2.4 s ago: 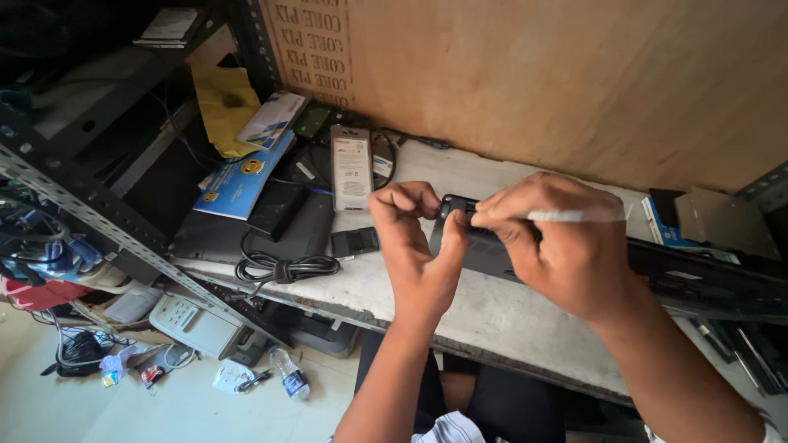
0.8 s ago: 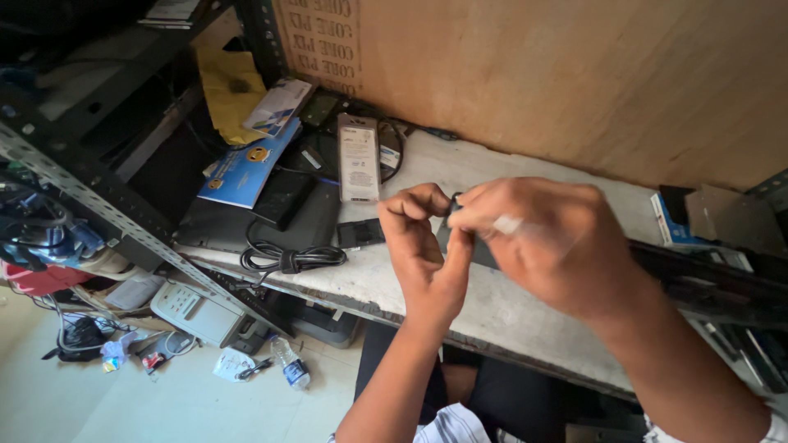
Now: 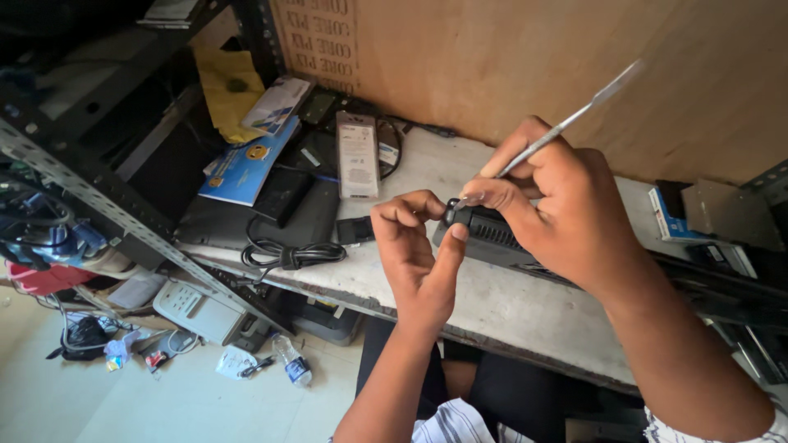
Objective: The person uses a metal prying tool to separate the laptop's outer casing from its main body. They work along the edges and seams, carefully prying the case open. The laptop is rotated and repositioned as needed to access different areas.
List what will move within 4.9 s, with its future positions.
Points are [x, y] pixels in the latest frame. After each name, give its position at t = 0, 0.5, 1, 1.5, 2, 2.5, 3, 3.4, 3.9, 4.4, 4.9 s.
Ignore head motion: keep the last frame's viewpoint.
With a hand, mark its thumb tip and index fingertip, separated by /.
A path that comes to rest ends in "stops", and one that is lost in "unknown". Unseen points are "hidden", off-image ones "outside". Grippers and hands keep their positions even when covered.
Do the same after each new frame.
black laptop: [603, 268] [598, 268] [596, 266] [599, 267] [599, 263] [613, 260] [626, 248] [622, 232] [629, 230] [627, 223] [633, 231]
metal prying tool: [554, 132] [548, 164] [545, 123] [576, 125] [593, 134] [652, 142] [659, 120] [634, 109] [633, 118] [609, 137] [662, 106]
left hand: [462, 231]/[417, 221] [461, 230]/[417, 223] [461, 227]/[418, 219] [462, 229]/[423, 223] [464, 222]/[422, 215] [466, 215]/[461, 209] [522, 216]/[539, 179] [530, 196]/[539, 164] [531, 181]/[543, 150] [531, 179]/[544, 149] [526, 183]/[544, 149]
right hand: [471, 182]/[496, 176] [461, 201]/[475, 197] [466, 184]/[490, 178] [500, 174]/[521, 174] [527, 177]/[549, 170] [568, 184]/[586, 186] [584, 164]/[609, 160] [571, 155]/[603, 145] [571, 154]/[604, 112] [564, 167]/[600, 156] [588, 140]/[636, 122]

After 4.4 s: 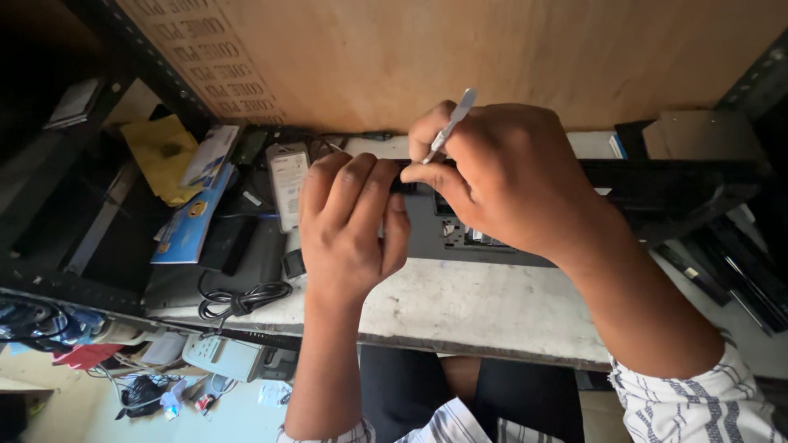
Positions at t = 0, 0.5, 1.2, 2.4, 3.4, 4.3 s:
black laptop: [505, 215] [513, 221] [507, 219] [502, 198] [495, 223] [500, 234]
metal prying tool: [445, 133] [482, 86] [460, 131] outside outside outside
left hand: [395, 193]/[391, 161] [392, 198]/[389, 162] [386, 197]/[389, 157] [404, 172]/[396, 145] [627, 216]/[619, 182] [667, 226]/[642, 205]
right hand: [413, 176]/[438, 159] [424, 143]/[459, 113] [423, 176]/[452, 154] outside outside outside

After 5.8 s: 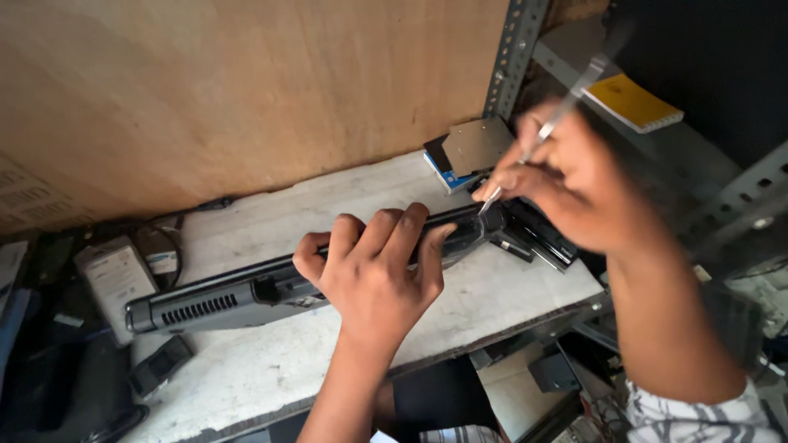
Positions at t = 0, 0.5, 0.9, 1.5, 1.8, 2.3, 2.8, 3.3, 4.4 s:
metal prying tool: [552, 123] [481, 128] [572, 139] [598, 175] [611, 181] [633, 196] [632, 161] [616, 136] [586, 111]
left hand: [437, 219]/[420, 210] [441, 220]/[424, 212] [445, 224]/[422, 217] [447, 226]/[422, 221] [448, 231]/[422, 224] [450, 234]/[421, 225] [443, 225]/[419, 219] stops
right hand: [506, 170]/[518, 139] [470, 170]/[477, 154] [526, 177]/[536, 146] [566, 180]/[593, 168] [570, 193]/[596, 182] [575, 203]/[610, 196] [558, 184]/[588, 172] [547, 174]/[572, 156] [532, 170]/[552, 158]

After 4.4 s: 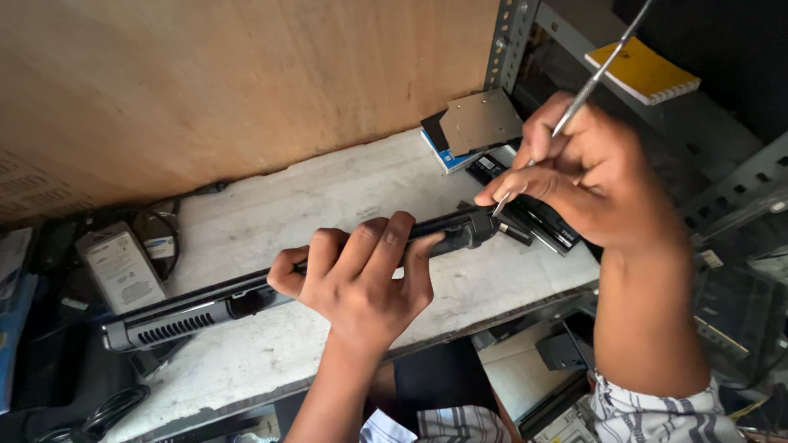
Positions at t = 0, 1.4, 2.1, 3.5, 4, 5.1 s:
black laptop: [305, 283] [331, 268] outside [230, 383] [244, 358] [265, 352]
metal prying tool: [573, 108] [647, 141] outside [254, 428] [248, 364] [229, 322]
left hand: [422, 227]/[402, 220] [389, 219]/[354, 213] outside/[176, 429] [185, 438]/[212, 336] [187, 395]/[172, 362] [205, 378]/[189, 363]
right hand: [517, 171]/[538, 158] [527, 182]/[559, 174] outside [188, 406]/[199, 414] [184, 374]/[180, 388] [183, 372]/[192, 371]

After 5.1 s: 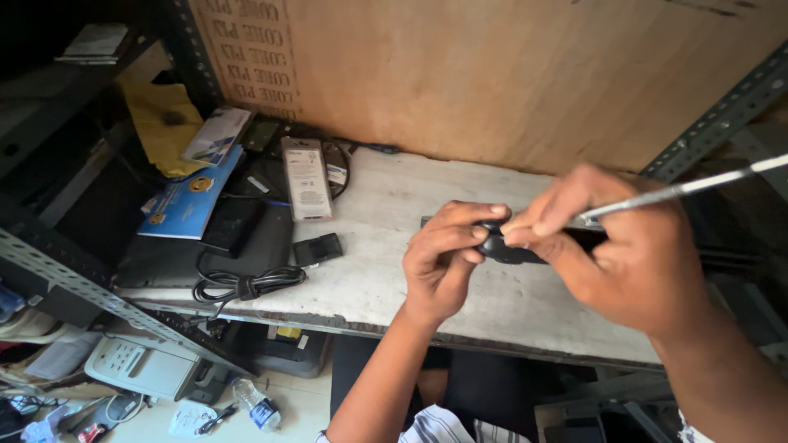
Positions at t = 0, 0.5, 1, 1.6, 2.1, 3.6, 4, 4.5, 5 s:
black laptop: [566, 249] [573, 241] [588, 252] [610, 241] [614, 237] [617, 234] [612, 234] [626, 227] [629, 229]
metal prying tool: [640, 201] [661, 181] [612, 137] [596, 108] [626, 91] [665, 119] [668, 107] [633, 99] [691, 110]
left hand: [489, 250]/[481, 235] [486, 246]/[481, 227] [494, 245]/[487, 234] [490, 233]/[491, 216] [491, 218]/[492, 201] [486, 222]/[485, 207] [487, 220]/[487, 205] [540, 254]/[522, 205] [507, 197]/[533, 188]
right hand: [522, 230]/[555, 227] [534, 218]/[565, 215] [537, 207]/[559, 192] [528, 197]/[558, 177] [536, 183]/[566, 161] [549, 206]/[616, 181] [563, 197]/[622, 167] [558, 181]/[597, 147] [567, 191]/[636, 167]

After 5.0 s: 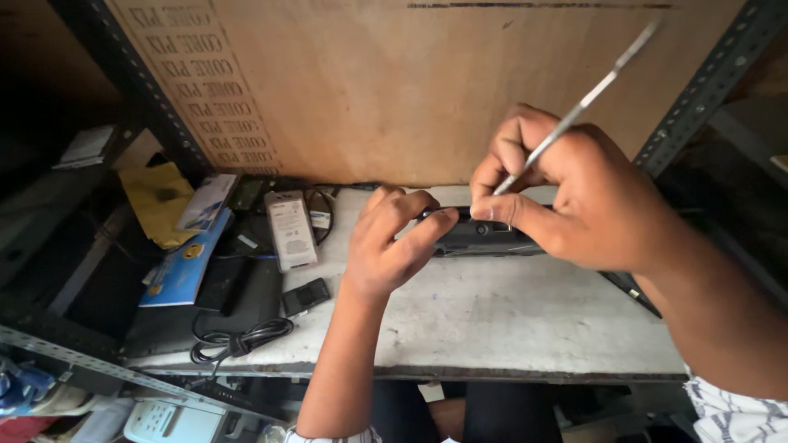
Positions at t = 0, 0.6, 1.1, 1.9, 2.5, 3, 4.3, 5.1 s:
metal prying tool: [566, 123] [603, 151] [552, 122] [633, 152] [621, 143] [556, 132] [525, 124] [513, 120]
left hand: [444, 220]/[453, 212] [450, 219]/[452, 229] [445, 215]/[450, 230] [443, 222]/[448, 222] [442, 224]/[451, 228] [446, 221]/[454, 229] [446, 223]/[458, 222] [442, 224]/[451, 222]
right hand: [482, 211]/[529, 182] [498, 218]/[548, 204] [497, 195]/[535, 166] [516, 201]/[573, 186] [506, 211]/[562, 196] [504, 198]/[538, 169] [499, 193]/[512, 166] [493, 185]/[497, 160]

